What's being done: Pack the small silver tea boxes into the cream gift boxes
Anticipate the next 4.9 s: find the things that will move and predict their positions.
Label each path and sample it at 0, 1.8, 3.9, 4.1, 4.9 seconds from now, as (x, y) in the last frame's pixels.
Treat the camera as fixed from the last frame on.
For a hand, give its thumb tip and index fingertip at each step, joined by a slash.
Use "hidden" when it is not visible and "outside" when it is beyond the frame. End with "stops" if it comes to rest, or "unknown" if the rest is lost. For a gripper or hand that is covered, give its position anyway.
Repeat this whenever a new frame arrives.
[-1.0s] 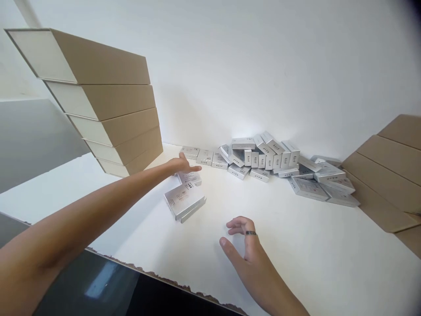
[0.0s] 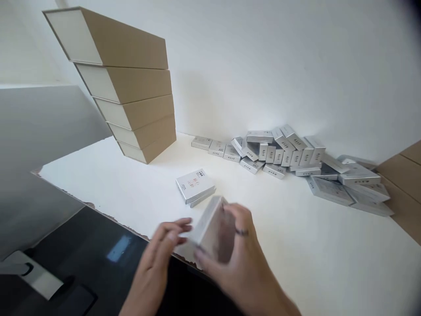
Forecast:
stack of four silver tea boxes: (195, 187) (195, 187) (195, 187) (197, 178) (192, 180)
pair of silver tea boxes: (212, 232) (271, 233) hidden (299, 232) (302, 228)
left hand: (179, 229)/(185, 239) (233, 258)/(228, 241) (203, 192)/(181, 167) (200, 190)/(185, 167) (193, 175)/(196, 175)
right hand: (204, 239)/(225, 205) (283, 279)/(297, 248) unknown

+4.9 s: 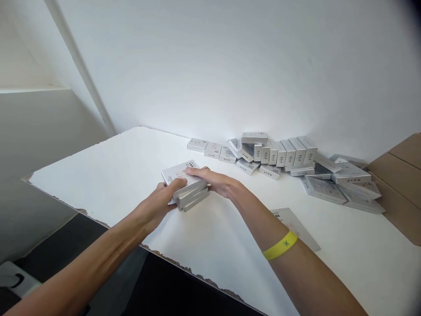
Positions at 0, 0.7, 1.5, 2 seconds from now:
stack of four silver tea boxes: (185, 184) (208, 222) (213, 188) (213, 193)
left hand: (186, 179)/(190, 180) (202, 249)/(200, 183) (210, 161)/(210, 160) (218, 159)/(217, 161)
right hand: (184, 166)/(194, 171) (212, 250)/(226, 190) (216, 205)/(228, 168) (214, 206)/(226, 174)

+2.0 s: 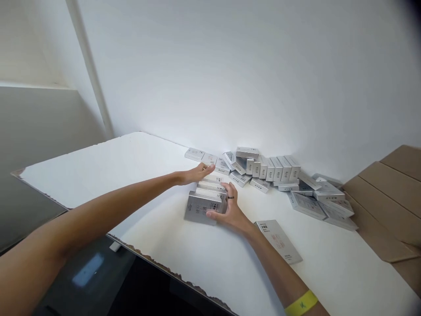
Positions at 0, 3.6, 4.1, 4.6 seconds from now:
stack of four silver tea boxes: (207, 201) (162, 173) stops
pair of silver tea boxes: (290, 168) (288, 169) (292, 165) (300, 221)
right hand: (207, 213)/(220, 183) (281, 172)/(287, 164) (284, 166)/(294, 159) (309, 236)/(340, 214)

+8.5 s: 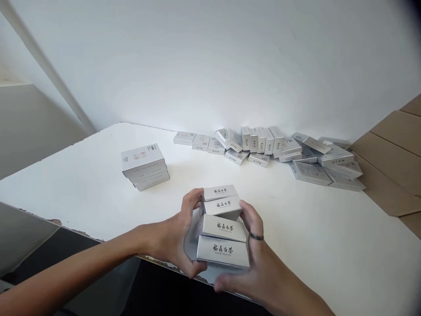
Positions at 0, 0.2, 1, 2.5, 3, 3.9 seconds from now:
pair of silver tea boxes: (220, 201) (221, 203) (216, 208) (226, 195) (225, 191) (138, 111)
pair of silver tea boxes: (223, 241) (220, 244) (216, 254) (228, 228) (226, 220) (144, 88)
left hand: (205, 276)/(207, 189) (201, 293)/(198, 184) (216, 288)/(194, 196) (218, 278)/(218, 178) (209, 257)/(227, 184) (128, 73)/(148, 105)
right hand: (217, 281)/(240, 201) (217, 276)/(240, 201) (226, 277)/(230, 224) (224, 270)/(234, 180) (221, 252)/(212, 190) (123, 68)/(147, 98)

